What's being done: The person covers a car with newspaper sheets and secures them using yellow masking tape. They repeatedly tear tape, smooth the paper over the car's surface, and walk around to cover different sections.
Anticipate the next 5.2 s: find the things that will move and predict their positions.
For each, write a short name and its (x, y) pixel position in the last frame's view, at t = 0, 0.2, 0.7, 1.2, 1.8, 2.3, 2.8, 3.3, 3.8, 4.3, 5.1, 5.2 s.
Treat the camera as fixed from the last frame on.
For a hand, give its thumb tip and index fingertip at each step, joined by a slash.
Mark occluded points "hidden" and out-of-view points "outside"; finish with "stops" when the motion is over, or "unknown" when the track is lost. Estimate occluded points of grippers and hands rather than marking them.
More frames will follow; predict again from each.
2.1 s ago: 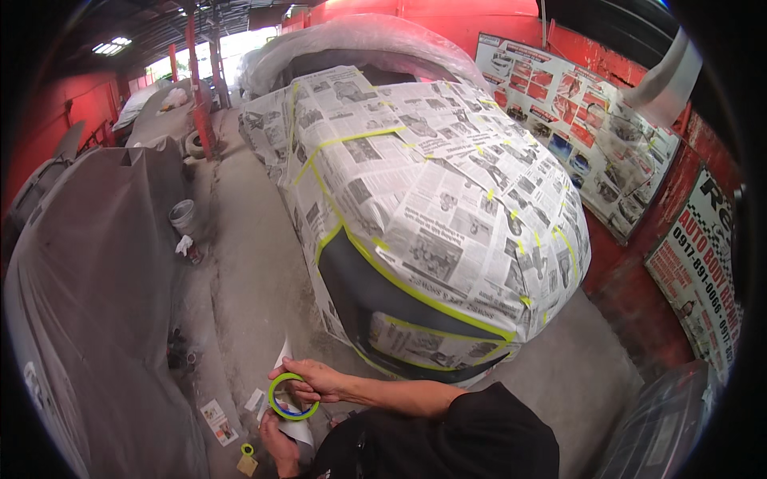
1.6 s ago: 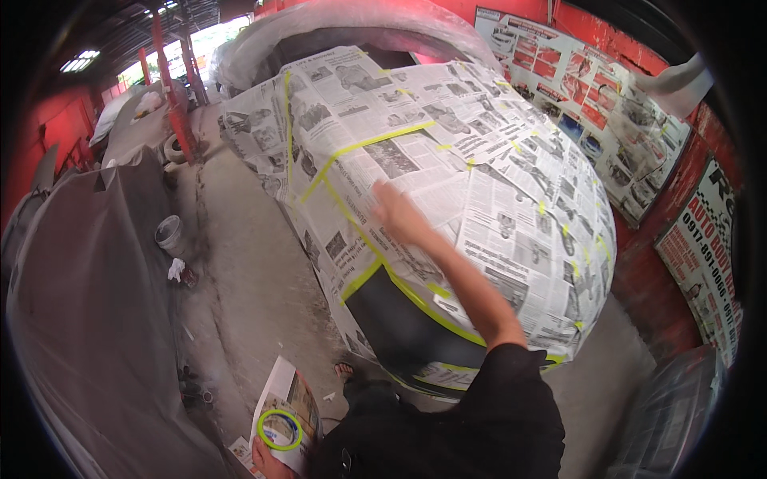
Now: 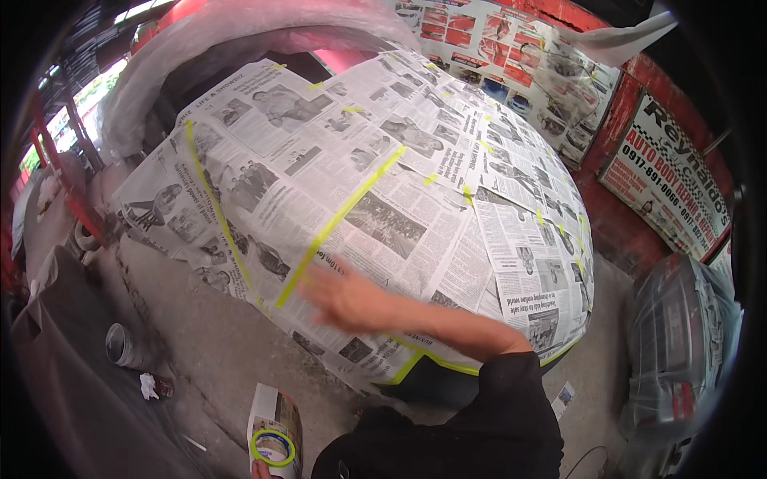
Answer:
yellow masking tape roll: (273, 448) (270, 441) (229, 454) (237, 454) (184, 376) (167, 362) (151, 348) (178, 367) (211, 386) (196, 391) (251, 452) (257, 457)
newspaper sheet: (274, 425) (271, 426) (212, 453) (225, 472) (158, 400) (163, 327) (137, 342) (175, 368) (176, 371) (201, 335) (195, 379) (179, 359)
left hand: (271, 473)/(262, 465) (277, 473)/(263, 458) (249, 473)/(244, 463) (229, 472)/(224, 470) (170, 401)/(174, 396) (102, 340)/(108, 340) (137, 360)/(138, 352) (143, 342)/(149, 341) (162, 341)/(158, 323) (195, 377)/(192, 339) (180, 362)/(186, 365) (175, 357)/(182, 359)
right hand: (317, 317)/(305, 293) (301, 414)/(288, 396) (239, 467)/(220, 440) (242, 469)/(235, 462) (179, 388)/(187, 389) (239, 317)/(245, 321) (141, 365)/(147, 357) (218, 392)/(221, 384) (200, 388)/(205, 387) (199, 389)/(211, 374) outside (250, 447)/(257, 444)

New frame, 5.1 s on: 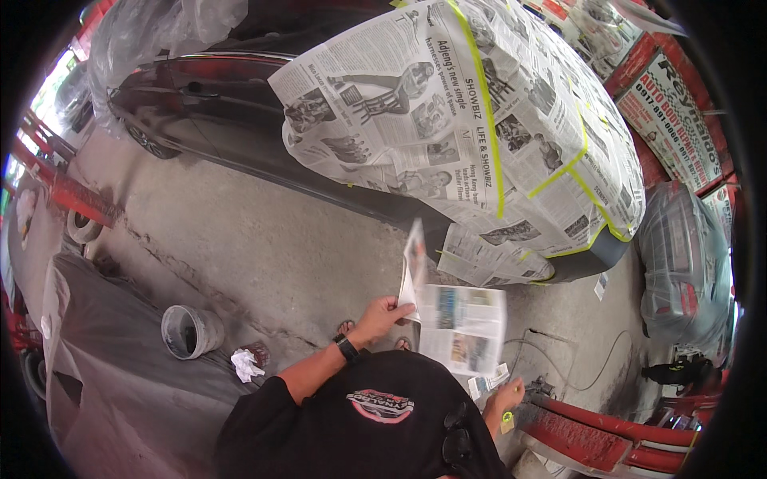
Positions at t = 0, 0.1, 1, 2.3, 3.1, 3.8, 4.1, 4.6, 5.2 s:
yellow masking tape roll: (519, 353) (518, 357) (482, 290) (505, 254) (505, 250) (508, 250) (462, 249) (385, 188) (383, 191)
newspaper sheet: (446, 314) (416, 301) (384, 272) (420, 221) (419, 225) (419, 222) (407, 215) (395, 216) (394, 217)
left hand: (411, 306)/(413, 307) (414, 301)/(415, 301) (310, 251)/(305, 248) (348, 179)/(345, 176) (357, 166)/(351, 160) (380, 183)/(368, 173) (383, 185)/(366, 172) (376, 204)/(365, 190) (381, 210)/(372, 205)
right hand: (517, 378)/(516, 377) (508, 353)/(506, 348) (469, 294)/(471, 292) (499, 248)/(503, 248) (498, 242)/(501, 243) (499, 240)/(501, 243) (446, 243)/(449, 236) (390, 205)/(382, 196) (388, 205)/(386, 197)

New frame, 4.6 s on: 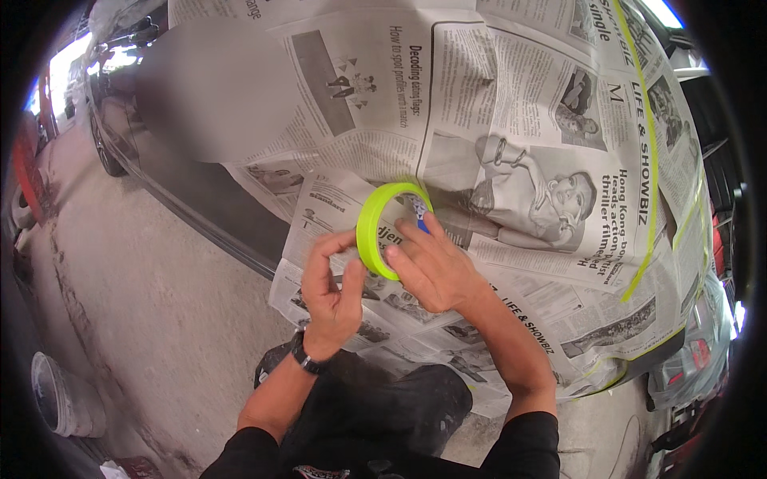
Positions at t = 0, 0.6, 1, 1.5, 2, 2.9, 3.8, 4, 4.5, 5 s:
yellow masking tape roll: (395, 231) (395, 231) (402, 230) (389, 250) (390, 242) (393, 253) (386, 246) (388, 250) (390, 249) (386, 239)
newspaper sheet: (413, 305) (411, 306) (410, 307) (407, 320) (410, 317) (413, 318) (417, 316) (418, 317) (414, 316) (410, 322)
left hand: (367, 270)/(346, 229) (383, 283)/(365, 260) (399, 290)/(389, 279) (354, 267)/(337, 229) (390, 294)/(365, 271) (366, 274)/(355, 245) (361, 266)/(351, 239) (366, 268)/(359, 242) (382, 275)/(374, 243) (377, 269)/(362, 244)
right hand: (400, 279)/(390, 247) (397, 277)/(400, 250) (395, 282)/(401, 248) (406, 269)/(408, 253) (406, 266)/(413, 253) (418, 238)/(421, 200) (413, 239)/(421, 212) (414, 240)/(419, 214) (421, 236)/(423, 210) (397, 279)/(422, 242)

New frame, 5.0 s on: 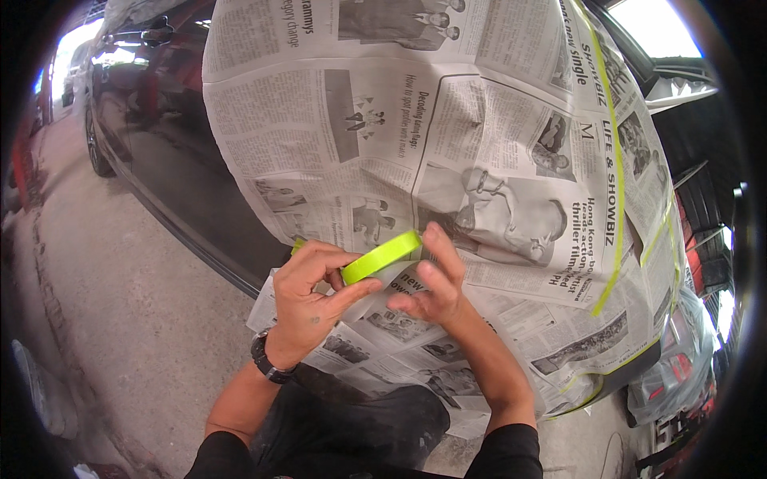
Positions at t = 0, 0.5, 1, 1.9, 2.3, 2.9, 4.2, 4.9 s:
yellow masking tape roll: (381, 257) (401, 243) (402, 247) (403, 250) (406, 247) (477, 298) (536, 372) (529, 353)
newspaper sheet: (401, 333) (403, 331) (403, 333) (403, 322) (396, 323) (405, 320) (416, 331) (421, 332)
long strip of yellow tape: hidden hidden hidden hidden hidden (382, 221) (449, 274) (456, 280)
left hand: (371, 285)/(359, 261) (380, 282)/(363, 241) (366, 280)/(363, 255) (350, 231)/(348, 210) (361, 248)/(362, 238) (335, 179)/(334, 180) (443, 316)/(433, 240) (473, 366)/(498, 318)
right hand: (389, 294)/(414, 260) (392, 286)/(396, 269) (393, 287)/(398, 273) (385, 285)/(388, 271) (389, 277)/(389, 261) (450, 314)/(439, 271) (508, 383)/(506, 355) (499, 363)/(513, 333)

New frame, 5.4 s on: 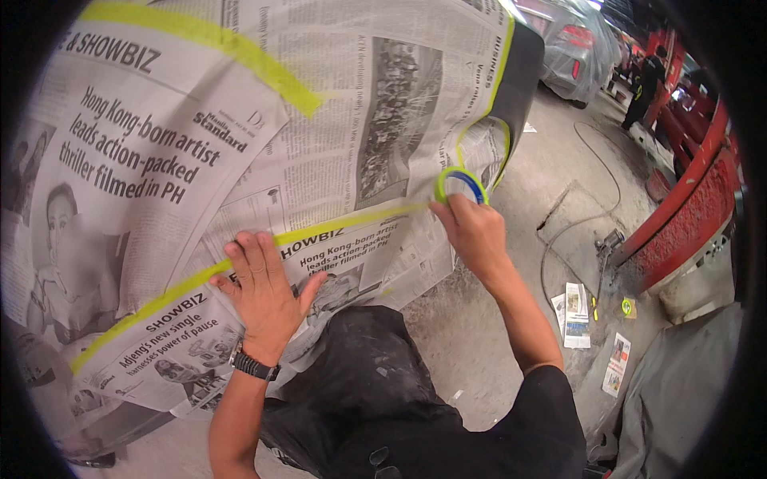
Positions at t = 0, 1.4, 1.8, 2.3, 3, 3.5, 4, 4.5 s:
yellow masking tape roll: (461, 192) (441, 302) (317, 351) (328, 377) (305, 400) (305, 408) (298, 411) (277, 434)
long strip of yellow tape: (258, 249) (139, 322) stops
short piece of yellow tape: hidden hidden hidden hidden (381, 280) (380, 277) (373, 284) (365, 292)
left hand: (320, 274)/(256, 235) (431, 283)/(426, 250) (342, 364)/(341, 355) (351, 398)/(347, 379) (305, 410)/(320, 404) (304, 416)/(320, 409) (329, 413)/(315, 402) (295, 426)/(280, 417)
right hand: (433, 209)/(455, 215) (440, 294)/(438, 277) (366, 366)/(355, 335) (356, 381)/(352, 374) (383, 280)/(385, 277) (393, 272)/(400, 272) (311, 412)/(304, 403) (285, 426)/(280, 425)

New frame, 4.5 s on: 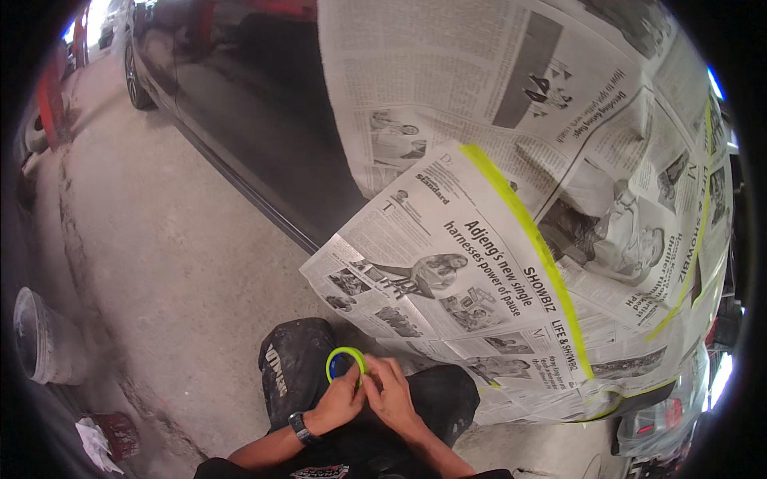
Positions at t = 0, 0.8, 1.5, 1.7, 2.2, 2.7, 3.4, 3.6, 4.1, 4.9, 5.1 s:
yellow masking tape roll: (345, 368) (332, 354) (293, 323) (295, 311) (312, 254) (301, 279) (362, 353) (377, 370) (380, 397) (267, 398) (214, 403)
left hand: (366, 384)/(364, 364) (348, 375)/(353, 371) (292, 321)/(309, 317) (294, 307)/(309, 302) (304, 239)/(319, 241) (310, 270)/(313, 264) (365, 349)/(369, 336) (376, 367)/(381, 354) (386, 418)/(380, 394) (304, 427)/(274, 412) (256, 438)/(226, 417)
right hand: (368, 378)/(369, 373) (357, 359)/(356, 354) (347, 288)/(344, 281) (338, 278)/(335, 267) (328, 270)/(330, 251) (573, 447)/outside (619, 470)/(618, 476) (617, 457)/(625, 453) unknown

